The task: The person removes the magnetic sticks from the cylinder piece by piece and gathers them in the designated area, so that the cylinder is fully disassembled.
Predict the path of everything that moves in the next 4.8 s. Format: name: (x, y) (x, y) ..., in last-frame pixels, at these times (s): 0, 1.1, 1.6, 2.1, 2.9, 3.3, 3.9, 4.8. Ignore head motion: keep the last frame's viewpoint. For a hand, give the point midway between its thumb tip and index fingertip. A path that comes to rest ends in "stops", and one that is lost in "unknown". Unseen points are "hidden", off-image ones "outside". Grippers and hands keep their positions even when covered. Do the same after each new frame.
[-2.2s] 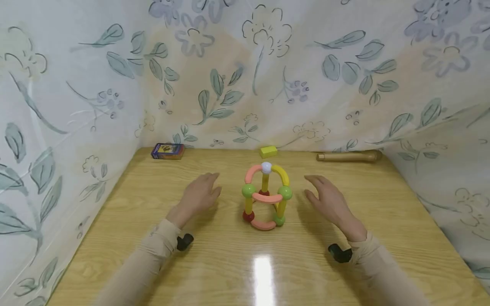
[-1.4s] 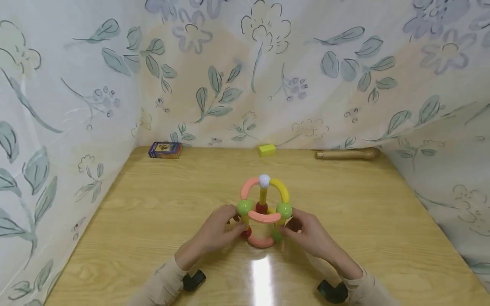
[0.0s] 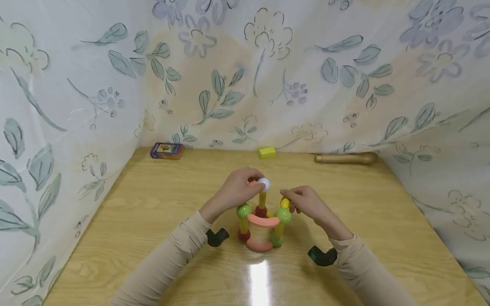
yellow curved magnetic stick: (286, 203) (287, 209) (319, 204) stops
pink curved magnetic stick: (253, 183) (249, 181) (249, 181) (249, 181) (268, 179) (260, 178) (266, 182) (274, 188)
pink curved magnetic stick: (263, 222) (263, 222) (263, 222) (263, 222) (238, 193) (238, 200) (238, 200) hidden
white magnetic ball: (263, 184) (266, 181) (266, 181) (266, 181) (279, 198) (278, 199) (278, 199) (271, 196)
green magnetic ball: (244, 211) (244, 211) (244, 211) (244, 211) (251, 177) (247, 179) (244, 178) hidden
green magnetic ball: (283, 215) (276, 214) (275, 214) (275, 214) (245, 212) (245, 212) (245, 212) hidden
yellow straight magnetic stick: (263, 200) (263, 200) (263, 200) (263, 200) (274, 212) (270, 214) stops
yellow straight magnetic stick: (244, 225) hidden hidden (238, 214) (248, 193) (246, 194) (246, 194) hidden
yellow straight magnetic stick: (279, 229) (279, 229) (279, 229) (279, 229) (243, 225) (241, 226) (241, 226) hidden
ring of curved magnetic sticks and balls: (260, 234) (260, 234) (260, 234) (260, 234) (254, 222) stops
left hand: (266, 184) (278, 216) (243, 199) (242, 219) (246, 198) (248, 176) (250, 179) (270, 200)
right hand: (285, 198) (281, 211) (316, 194) (277, 194) (277, 209) (263, 176) (259, 175) (275, 187)

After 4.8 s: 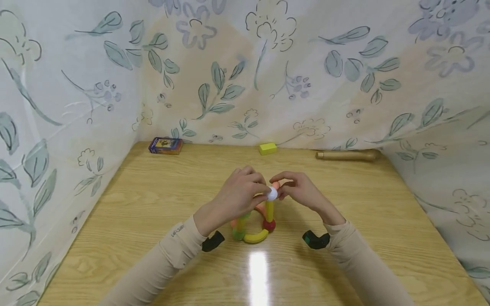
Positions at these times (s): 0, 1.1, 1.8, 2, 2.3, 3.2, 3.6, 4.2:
pink curved magnetic stick: (276, 185) hidden (332, 204) stops
pink curved magnetic stick: hidden hidden hidden hidden hidden (240, 190) (243, 180) (243, 180)
green magnetic ball: hidden hidden hidden hidden hidden (242, 213) (239, 200) (238, 200)
yellow straight magnetic stick: hidden hidden hidden hidden hidden (240, 225) (238, 211) (237, 211)
left hand: (271, 198) (272, 203) (275, 206) (276, 206) (276, 206) (246, 231) (242, 219) (241, 219)
right hand: (276, 185) (275, 193) (330, 197) unknown

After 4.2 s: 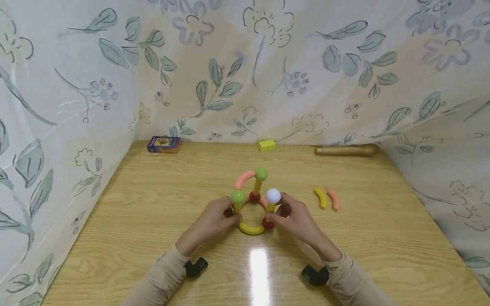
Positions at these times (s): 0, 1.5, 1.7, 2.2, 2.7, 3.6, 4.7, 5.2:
pink curved magnetic stick: (243, 177) (243, 177) (243, 177) (243, 177) (243, 177) (243, 177) (257, 181) (257, 180)
white magnetic ball: (273, 196) (287, 171) stops
green magnetic ball: (261, 174) (261, 174) (261, 174) (261, 174) (261, 174) (261, 174) (274, 194) (274, 192)
green magnetic ball: (238, 197) (238, 197) (238, 197) (238, 197) (238, 197) (238, 197) (238, 186) (241, 184)
yellow straight magnetic stick: (270, 209) (270, 209) (270, 209) (270, 209) (269, 207) hidden (355, 195) (355, 195)
yellow straight magnetic stick: (257, 187) (257, 187) (257, 187) (257, 187) (257, 187) (257, 187) (271, 206) (269, 204)
left hand: (241, 217) (241, 217) (243, 216) (241, 214) (240, 216) (237, 215) (240, 190) (261, 181)
right hand: (269, 211) (290, 169) (288, 169) (267, 217) (268, 215) unknown

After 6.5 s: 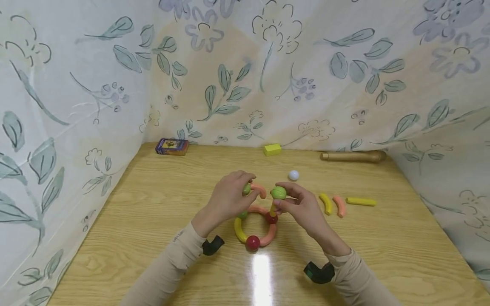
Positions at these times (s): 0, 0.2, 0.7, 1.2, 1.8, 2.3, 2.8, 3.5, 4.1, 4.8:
green magnetic ball: (279, 193) (280, 192) (284, 184) (310, 175) (308, 174) stops
green magnetic ball: (247, 188) (243, 187) (242, 187) (241, 187) (244, 187) (243, 188) (243, 187) (243, 186) (246, 188) (256, 201)
yellow straight magnetic stick: (274, 208) (274, 208) (274, 208) (274, 208) (274, 208) (274, 208) (274, 208) (274, 208) (276, 204) (249, 184)
yellow straight magnetic stick: hidden (242, 204) (242, 204) (242, 204) (242, 204) (242, 204) (242, 204) (242, 204) (244, 201) (255, 214)
ring of curved magnetic sticks and balls: (256, 227) (256, 227) (256, 227) (256, 227) (256, 227) (256, 227) (256, 227) (256, 227) (256, 223) (261, 213)
left hand: (258, 186) (249, 185) (244, 188) (243, 189) (243, 188) (247, 190) (246, 189) (246, 188) (247, 202) (259, 218)
right hand: (277, 194) (277, 193) (285, 181) (314, 172) (282, 178) (251, 190) (251, 188) (259, 184) (252, 246) (281, 218)

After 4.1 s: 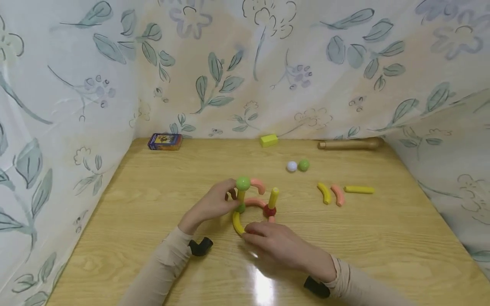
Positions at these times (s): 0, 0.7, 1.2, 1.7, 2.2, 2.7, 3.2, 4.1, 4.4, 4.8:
pink curved magnetic stick: (258, 184) (249, 187) (250, 190) (247, 195) (245, 194) (198, 194) (196, 198) (192, 204) stops
green magnetic ball: (243, 184) (249, 198) (255, 207) (240, 210) (258, 208) (280, 215) (260, 221) (253, 212) (251, 210) (303, 170)
yellow straight magnetic stick: (273, 198) (246, 179) (239, 185) stops
yellow straight magnetic stick: (241, 196) (253, 209) (261, 211) stops
ring of curved magnetic sticks and balls: (253, 218) (258, 208) stops
left hand: (244, 198) (257, 213) (262, 218) (249, 199) (248, 201) (200, 196) (213, 191) (245, 196) stops
right hand: (251, 242) (279, 212) (266, 199) (265, 197) (266, 198) (265, 200) (263, 203) (266, 197) (269, 191) (311, 163)

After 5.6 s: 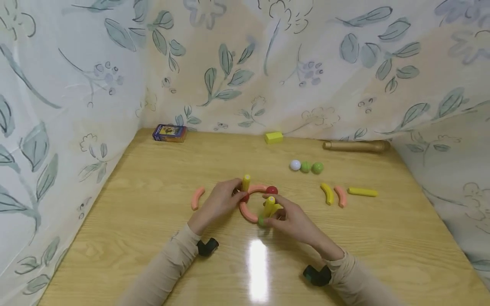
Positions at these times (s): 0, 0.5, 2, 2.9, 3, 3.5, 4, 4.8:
yellow straight magnetic stick: (246, 183) (254, 199) (249, 197) (260, 205) (269, 209) (283, 208) (285, 205) (359, 191)
yellow straight magnetic stick: (269, 207) (283, 198) (355, 194) (362, 188) stops
left hand: (248, 195) (251, 211) (250, 208) (256, 217) (260, 220) (256, 208) (254, 209) (248, 208)
right hand: (269, 208) (278, 207) (367, 198) (282, 208) (281, 203) (278, 214) (285, 213) (374, 197)

